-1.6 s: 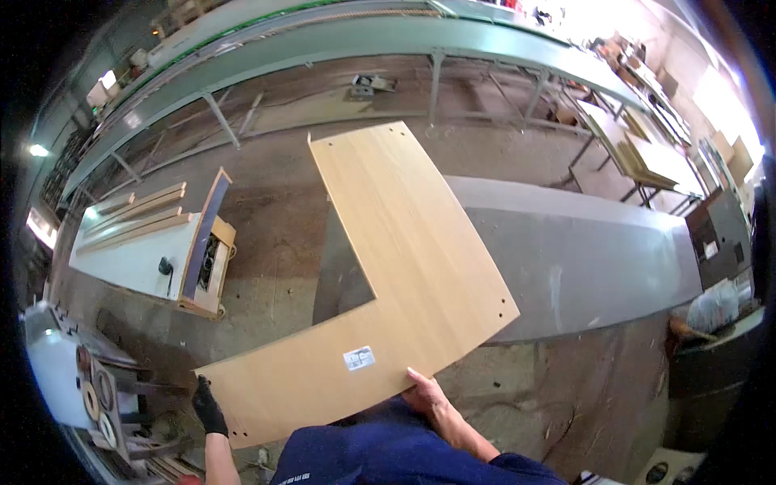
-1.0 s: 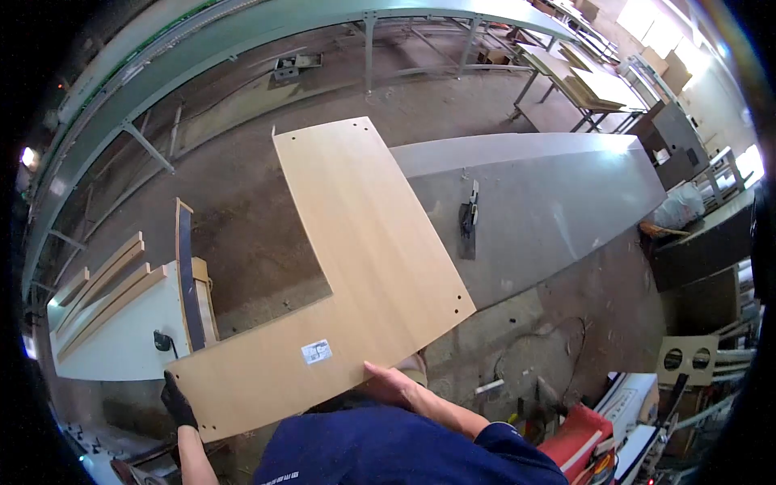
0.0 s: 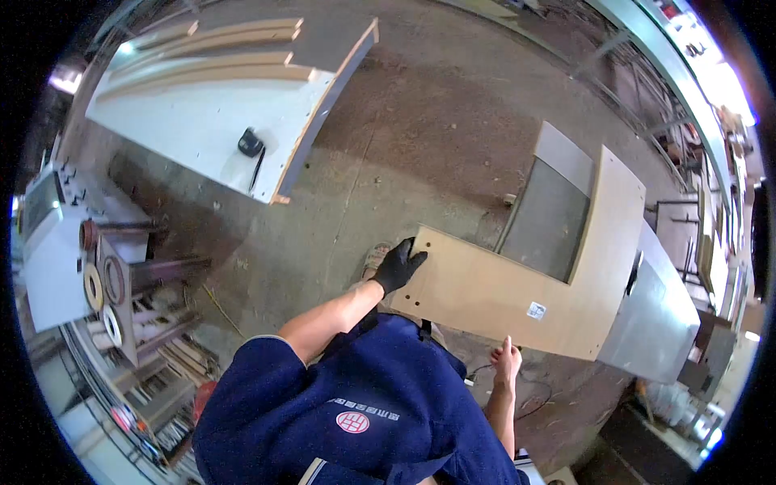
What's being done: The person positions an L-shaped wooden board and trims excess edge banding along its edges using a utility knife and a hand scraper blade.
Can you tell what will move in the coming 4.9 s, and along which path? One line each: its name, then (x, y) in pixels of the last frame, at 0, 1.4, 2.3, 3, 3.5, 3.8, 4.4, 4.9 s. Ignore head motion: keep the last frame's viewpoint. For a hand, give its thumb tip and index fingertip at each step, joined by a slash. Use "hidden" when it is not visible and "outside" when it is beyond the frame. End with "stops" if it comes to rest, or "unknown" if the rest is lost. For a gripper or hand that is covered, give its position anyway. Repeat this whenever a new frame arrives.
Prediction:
L-shaped wooden board: (594, 285) (579, 255) (569, 251) (576, 252) (564, 248) (573, 254) (576, 255) (570, 252)
left hand: (426, 248)/(419, 239) (415, 234)/(419, 240) (410, 240)/(418, 246) (412, 246)/(421, 251) (410, 244)/(418, 250) (411, 246)/(419, 252) (411, 255)/(420, 259) (414, 253)/(423, 255)
right hand: (510, 333)/(506, 339) (493, 296)/(534, 297) unknown

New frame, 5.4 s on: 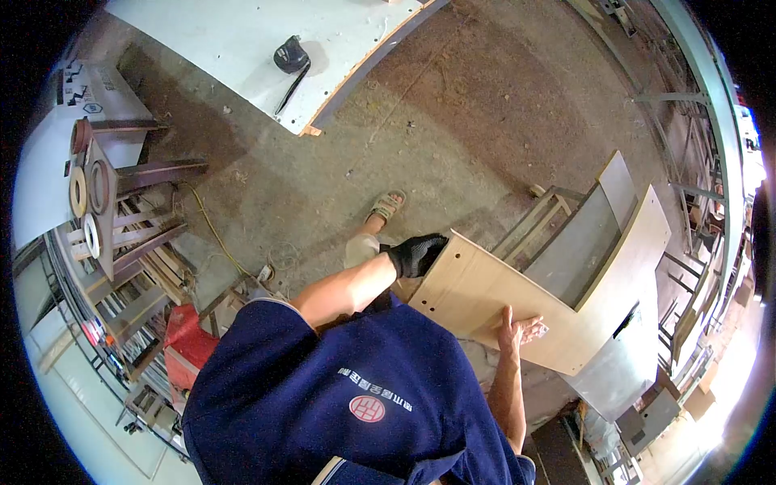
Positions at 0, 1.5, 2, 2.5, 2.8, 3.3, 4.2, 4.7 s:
L-shaped wooden board: (603, 303) (603, 303) (601, 303) (602, 303) (600, 314) (592, 330) (592, 316) (592, 316)
utility knife: (624, 323) (624, 323) (624, 323) (624, 323) (624, 323) (624, 323) (626, 324) (635, 335)
left hand: (447, 238)/(456, 245) (444, 237)/(452, 242) (448, 237)/(453, 241) (447, 237)/(454, 242) (453, 247)/(453, 227) (463, 248)/(456, 230) (364, 226)/(359, 223) (364, 215)/(358, 207)

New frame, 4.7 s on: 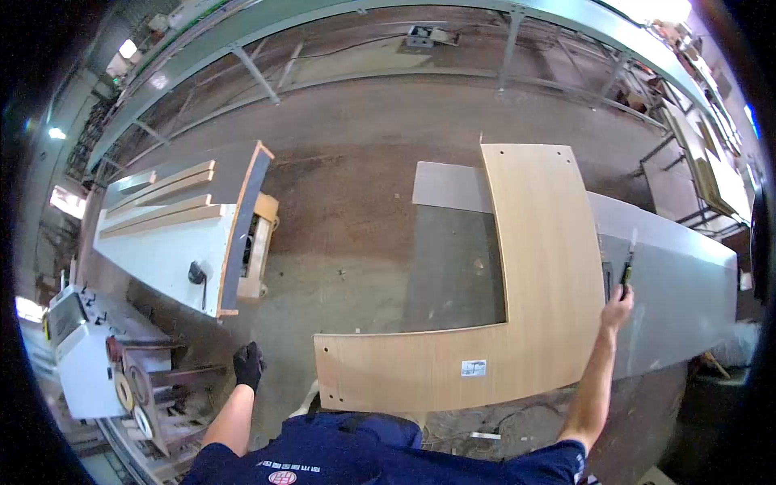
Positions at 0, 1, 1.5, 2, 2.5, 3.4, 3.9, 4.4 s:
L-shaped wooden board: (548, 297) (548, 297) (543, 329) (538, 329) (535, 328) (542, 328) (549, 328) (554, 315)
utility knife: (627, 269) (295, 302) (318, 327) (309, 309) (309, 310) (336, 305) (326, 338) (309, 334)
left hand: (258, 347)/(256, 344) (294, 318)/(295, 318) (301, 339)/(302, 331) (305, 344)/(313, 341) (311, 343)/(315, 341) (333, 324)/(335, 321) (329, 353)/(326, 351) (325, 338)/(322, 344)
right hand: (619, 287)/(625, 286) (308, 392)/(298, 384) (346, 411)/(345, 400) (347, 404)/(348, 392) stops

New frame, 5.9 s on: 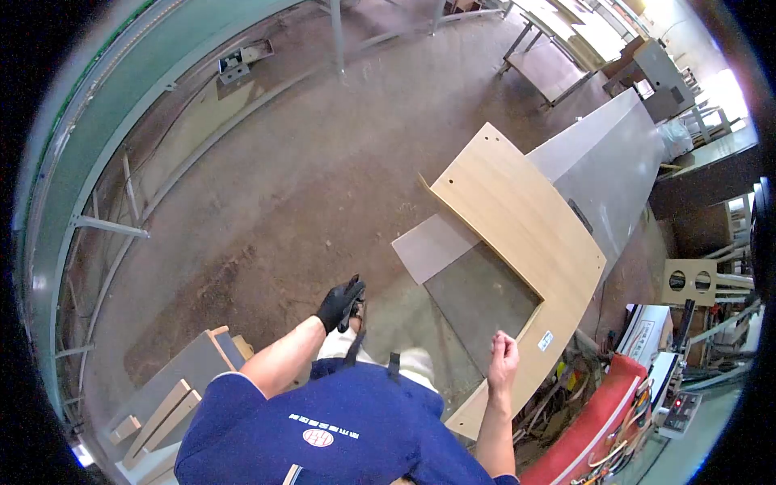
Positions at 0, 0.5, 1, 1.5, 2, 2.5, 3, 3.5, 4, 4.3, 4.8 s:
L-shaped wooden board: (552, 258) (552, 258) (520, 241) (517, 238) (515, 233) (518, 229) (515, 227) (514, 223) (517, 223) (513, 223) (509, 222)
utility knife: (349, 309) (376, 237) (408, 209) (421, 221) (424, 216) (420, 211) (422, 203) (423, 204) (410, 201) (404, 199) (421, 210)
left hand: (361, 285)/(364, 289) (387, 205)/(389, 213) (412, 180)/(419, 190) (421, 193)/(430, 202) (429, 187)/(435, 199) (427, 183)/(430, 196) (433, 193)/(428, 186) (430, 196)/(427, 188) (406, 213)/(402, 217) (416, 188)/(411, 191) (429, 196)/(424, 190)
right hand: (501, 339)/(499, 335) (521, 208)/(529, 205) (504, 154)/(519, 144) (505, 149)/(519, 143) stops

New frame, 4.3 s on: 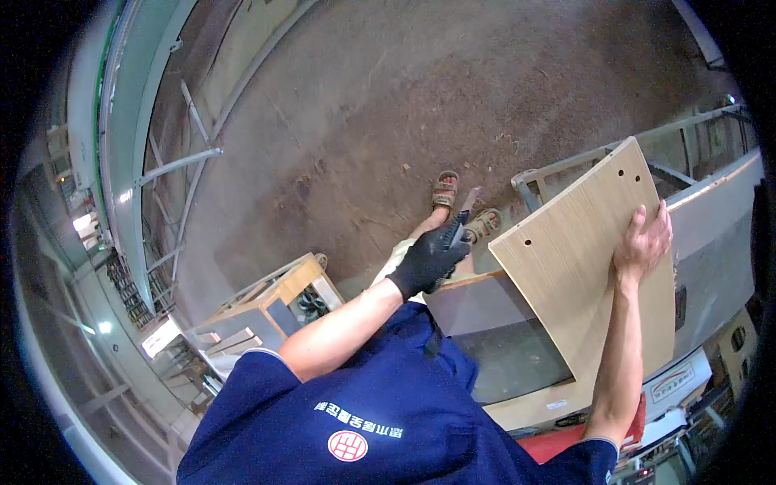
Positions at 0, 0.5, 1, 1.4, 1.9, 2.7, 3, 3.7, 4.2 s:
L-shaped wooden board: (594, 303) (585, 296) (596, 316) (619, 352) (602, 351) (619, 403) (619, 403) (570, 340) (536, 341)
utility knife: (457, 230) (477, 251) (451, 235) (484, 212) (438, 273) (663, 260) (670, 272) stops
flat dark scraper blade: (680, 303) (680, 303) (680, 303) (680, 303) (677, 305) (555, 402) (551, 389) (397, 277) (384, 312)
left hand: (465, 248)/(462, 239) (480, 266)/(483, 241) (454, 239)/(457, 243) (500, 235)/(497, 227) (459, 294)/(451, 295) (660, 281)/(675, 266) (599, 359)/(611, 337) (403, 294)/(410, 288) (382, 326)/(389, 322)
right hand: (641, 209)/(665, 202) (638, 205)/(662, 198) (641, 211)/(662, 205) (671, 249)/(689, 246) (674, 322)/(690, 317) (573, 417)/(562, 408) (570, 407)/(560, 397) (605, 296)/(637, 283) (540, 287)/(576, 269)

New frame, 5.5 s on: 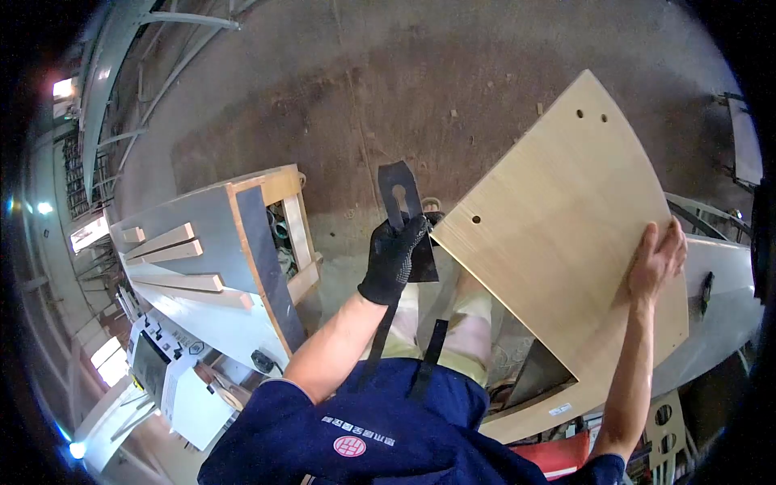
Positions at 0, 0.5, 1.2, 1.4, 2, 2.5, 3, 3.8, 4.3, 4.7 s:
L-shaped wooden board: (588, 291) (586, 286) (588, 287) (586, 285) (596, 292) (590, 290) (592, 292) (604, 302) (599, 330) (554, 297)
flat dark scraper blade: (407, 222) (407, 219) (408, 218) (439, 200) (434, 257) (440, 250) (470, 275) (522, 301) (494, 329) (390, 380)
left hand: (420, 222)/(430, 216) (422, 224)/(429, 218) (428, 222)/(431, 223) (453, 206)/(451, 206) (441, 255)/(441, 253) (454, 241)/(453, 239) (477, 261)/(472, 258) (534, 290)/(511, 267) (499, 320)/(490, 302) (386, 376)/(385, 359)
right hand: (653, 226)/(676, 217) (659, 228)/(676, 217) (656, 229)/(676, 217) (655, 230)/(676, 219) (656, 227)/(675, 217) (652, 227)/(676, 217) (652, 227)/(676, 217) (651, 224)/(679, 217) (653, 267)/(685, 244) (622, 372)/(652, 357)

